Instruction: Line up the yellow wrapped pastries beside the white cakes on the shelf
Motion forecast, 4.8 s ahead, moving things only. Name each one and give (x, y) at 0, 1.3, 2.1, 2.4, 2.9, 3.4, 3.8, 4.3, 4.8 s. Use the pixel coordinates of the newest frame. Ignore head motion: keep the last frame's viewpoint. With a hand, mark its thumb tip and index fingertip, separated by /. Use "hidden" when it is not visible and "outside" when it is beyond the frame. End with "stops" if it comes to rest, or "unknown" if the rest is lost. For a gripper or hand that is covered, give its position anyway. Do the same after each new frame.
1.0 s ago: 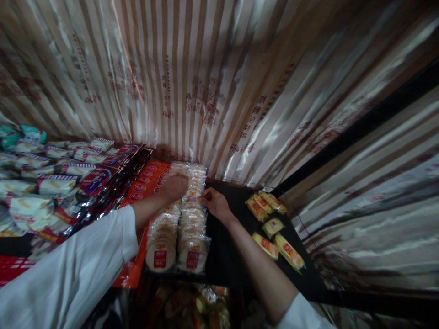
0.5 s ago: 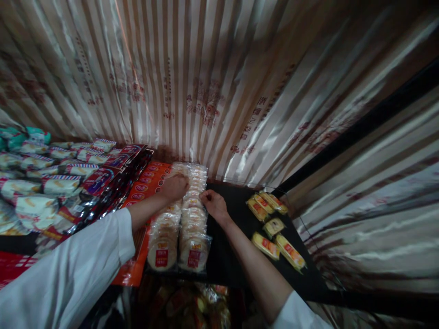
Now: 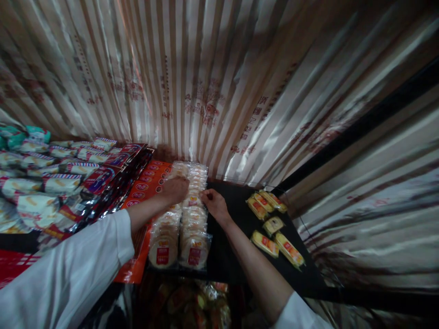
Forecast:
left hand: (186, 188)/(186, 188) (188, 194)/(186, 193) (186, 193)/(184, 192) (186, 194)/(184, 194) (187, 203)/(185, 200) (186, 201)/(186, 197) (186, 201)/(185, 202) (190, 205)/(186, 201) (188, 211)/(186, 211)
right hand: (201, 194)/(203, 197) (202, 198)/(203, 203) (202, 207)/(204, 211) (204, 205)/(203, 209) (203, 203)/(202, 208) (200, 216)/(204, 219) (200, 212)/(204, 218) (201, 209)/(202, 214) (206, 217)/(208, 225)

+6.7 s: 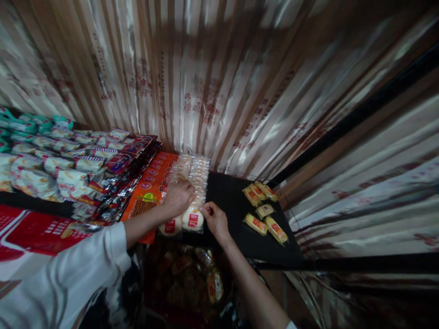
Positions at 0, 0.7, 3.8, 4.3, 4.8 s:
left hand: (194, 196)/(192, 196) (182, 237)/(183, 222) (180, 150)/(185, 159) (168, 204)/(169, 187) (172, 254)/(175, 236)
right hand: (201, 207)/(203, 213) (197, 210)/(205, 201) (214, 162)/(204, 163) (225, 198)/(221, 191) (193, 223)/(203, 206)

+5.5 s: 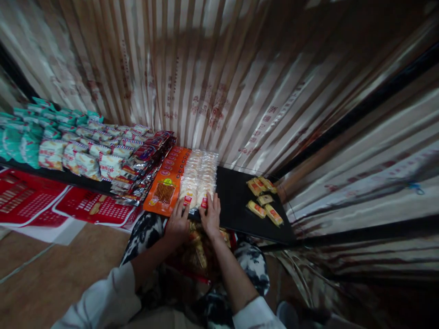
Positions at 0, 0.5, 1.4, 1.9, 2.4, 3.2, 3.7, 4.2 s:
yellow wrapped pastry with red label: hidden hidden hidden hidden hidden (200, 251) (205, 254) (213, 242)
left hand: (186, 219)/(189, 203) (187, 223)/(192, 212) (197, 232)/(206, 223) (195, 247)/(200, 238) (191, 253)/(197, 241) (198, 244)/(195, 242) (206, 253)/(204, 249) (215, 243)/(213, 236)
right hand: (203, 206)/(208, 194) (246, 244)/(242, 246) unknown

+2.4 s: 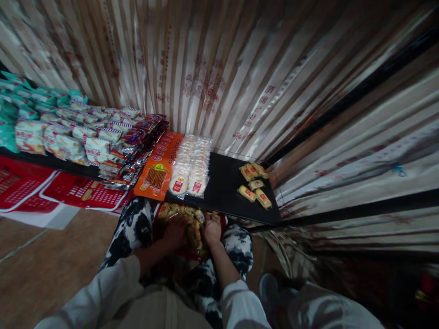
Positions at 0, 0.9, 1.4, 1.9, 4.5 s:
yellow wrapped pastry with red label: hidden (191, 232) (195, 234) (204, 223) (215, 147)
left hand: (184, 234)/(190, 223) (190, 225)/(187, 224) (196, 233)/(195, 230) (206, 224)/(205, 218) (224, 156)/(227, 157)
right hand: (205, 224)/(206, 215) (195, 238)/(192, 228) (199, 239)/(199, 232) (206, 227)/(205, 222) (221, 160)/(221, 156)

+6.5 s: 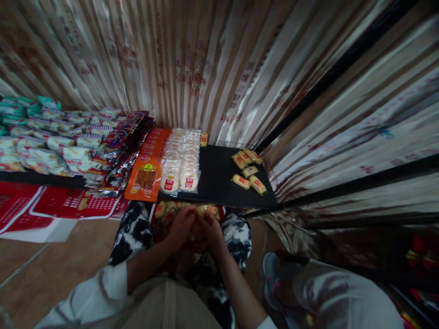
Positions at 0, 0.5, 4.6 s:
yellow wrapped pastry with red label: (198, 213) (208, 207) (204, 142)
left hand: (192, 216)/(196, 211) (201, 202)/(207, 197) (217, 185)/(218, 179)
right hand: (199, 218)/(200, 212) (213, 205)/(208, 201) (214, 160)/(214, 155)

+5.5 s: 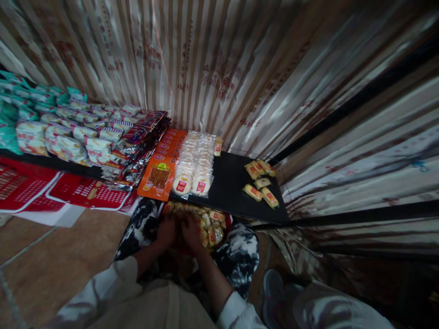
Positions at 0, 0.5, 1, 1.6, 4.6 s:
yellow wrapped pastry with red label: hidden hidden (210, 214) (233, 169) (218, 152)
left hand: (175, 223)/(175, 219) (181, 223)/(185, 217) (206, 208)/(207, 199) (232, 173)/(226, 162) unknown
right hand: (184, 224)/(183, 214) (192, 222)/(191, 224) unknown

